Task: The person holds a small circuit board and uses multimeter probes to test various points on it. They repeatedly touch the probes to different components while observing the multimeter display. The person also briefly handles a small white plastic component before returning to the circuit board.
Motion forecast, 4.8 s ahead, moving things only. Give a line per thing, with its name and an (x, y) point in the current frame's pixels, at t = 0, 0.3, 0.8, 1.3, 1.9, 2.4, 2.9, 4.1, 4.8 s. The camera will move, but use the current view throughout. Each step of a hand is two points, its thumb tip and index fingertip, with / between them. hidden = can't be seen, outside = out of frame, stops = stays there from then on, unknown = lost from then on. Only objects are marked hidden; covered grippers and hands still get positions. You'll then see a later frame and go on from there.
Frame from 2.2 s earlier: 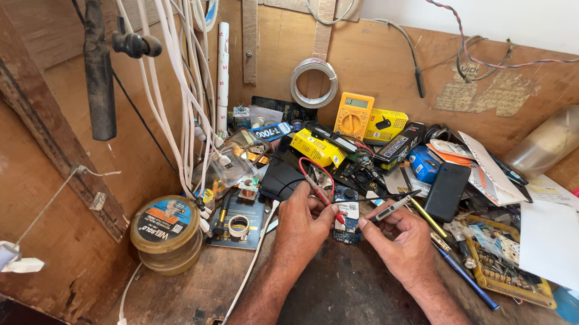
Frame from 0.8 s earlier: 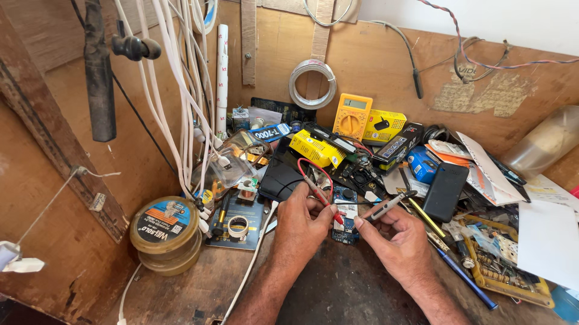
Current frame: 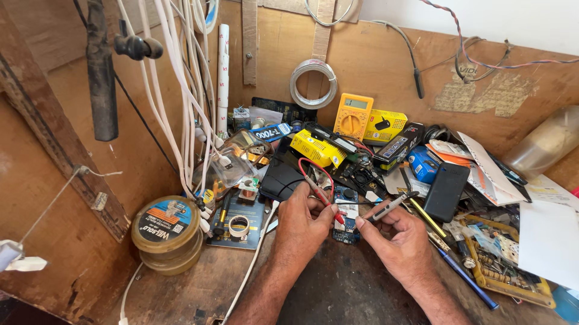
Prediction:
gray multimeter probe with black lead: (385, 211) (384, 210) (385, 210) (376, 206) (377, 207) (378, 208) (374, 210) (393, 208) (403, 215)
right hand: (360, 224)/(362, 222) (361, 223)/(362, 221) (359, 224)/(362, 222) (354, 226)/(355, 217) (354, 225)/(356, 217) (355, 226)/(358, 220) (353, 228)/(356, 220) (379, 216)/(374, 209) (381, 226)/(381, 225)

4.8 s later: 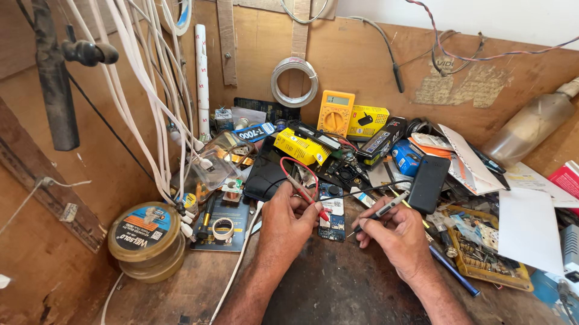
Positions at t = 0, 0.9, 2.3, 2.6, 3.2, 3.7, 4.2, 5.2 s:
left hand: (319, 205)/(308, 200) (318, 205)/(309, 199) (318, 204)/(308, 199) (318, 205)/(308, 201) (318, 204)/(309, 199) (318, 204)/(308, 199) (318, 204)/(307, 200) (277, 166)/(244, 140)
right hand: (365, 221)/(365, 220) (361, 223)/(359, 220) (361, 221)/(360, 219) (360, 221)/(360, 219) (360, 222)/(360, 220) (361, 222)/(359, 221) (358, 223)/(357, 220) (352, 209)/(354, 206)

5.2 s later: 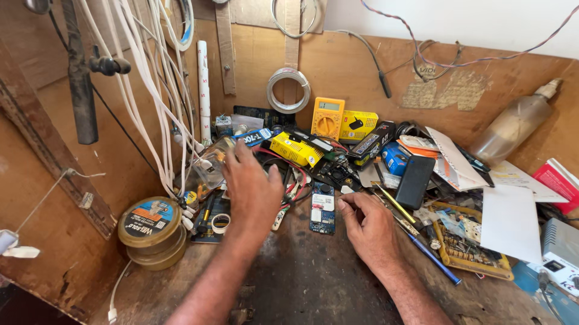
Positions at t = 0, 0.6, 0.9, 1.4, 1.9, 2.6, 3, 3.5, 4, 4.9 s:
small blue circuit board: (323, 209) (335, 195) (329, 202) (337, 188) (340, 195) (336, 196) (334, 194) (327, 185) (327, 185) (332, 193)
left hand: (272, 165)/(242, 142) (337, 206)/(309, 187) (326, 207)/(315, 193) (320, 176)/(340, 178) (316, 175)/(324, 164) (320, 179)/(328, 171) stops
right hand: (341, 205)/(344, 202) (354, 199)/(357, 195) (355, 199)/(358, 195) (350, 197)/(353, 189) (361, 201)/(352, 196) (358, 198)/(359, 194) (348, 202)/(350, 197) (331, 193)/(336, 191) (332, 193)/(335, 189) (342, 191)/(343, 184)

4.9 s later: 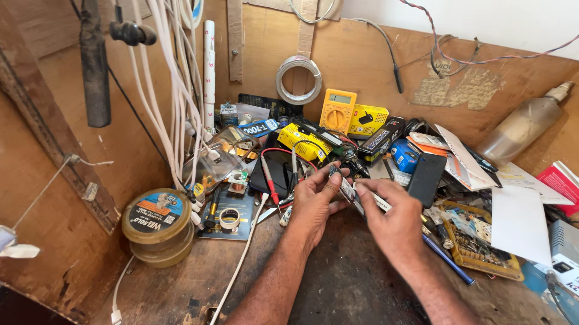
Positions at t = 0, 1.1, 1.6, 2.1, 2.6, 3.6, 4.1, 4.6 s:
small blue circuit board: (347, 189) (347, 195) (347, 203) (348, 205) (336, 201) (311, 174) (301, 193) (303, 187)
left hand: (337, 175)/(340, 164) (339, 185)/(337, 170) (342, 190)/(337, 172) (342, 190)/(337, 174) (332, 185)/(333, 168) (311, 185)/(295, 172) (286, 213)/(284, 188) (286, 203)/(288, 181)
right hand: (360, 187)/(360, 180) (424, 206)/(426, 204) (382, 193)/(383, 187) (373, 200)/(373, 194) (379, 196)/(380, 192) (367, 207)/(371, 204) (346, 219)/(351, 216) (326, 218)/(332, 215)

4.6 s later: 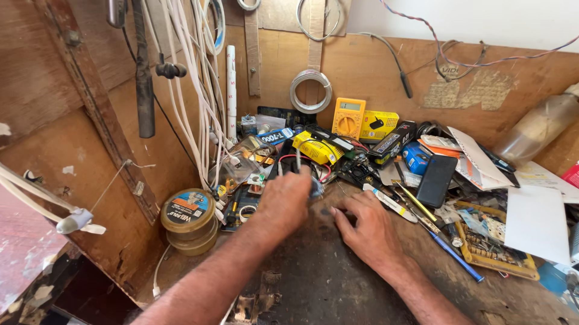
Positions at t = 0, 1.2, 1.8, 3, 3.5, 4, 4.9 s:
small blue circuit board: (314, 186) (288, 166) (293, 172) (300, 191) (287, 179) (307, 191) (304, 202)
metal tweezers: hidden (304, 207) (307, 205) (307, 205) (307, 204) (307, 203) (331, 201)
narrow white and green connector strip: hidden (301, 169) (322, 178) (322, 178) (322, 178) (322, 178) hidden
left hand: (300, 201)/(301, 181) (284, 186)/(276, 166) (285, 185)/(280, 167) (285, 209)/(289, 189) (292, 199)/(281, 172) (305, 211)/(301, 182) (332, 195)/(328, 179)
right hand: (334, 213)/(341, 211) (321, 206)/(322, 197) (322, 206)/(322, 198) (324, 211)/(325, 203) (324, 205)/(326, 198) (332, 197)/(333, 193) (347, 180)/(344, 186)

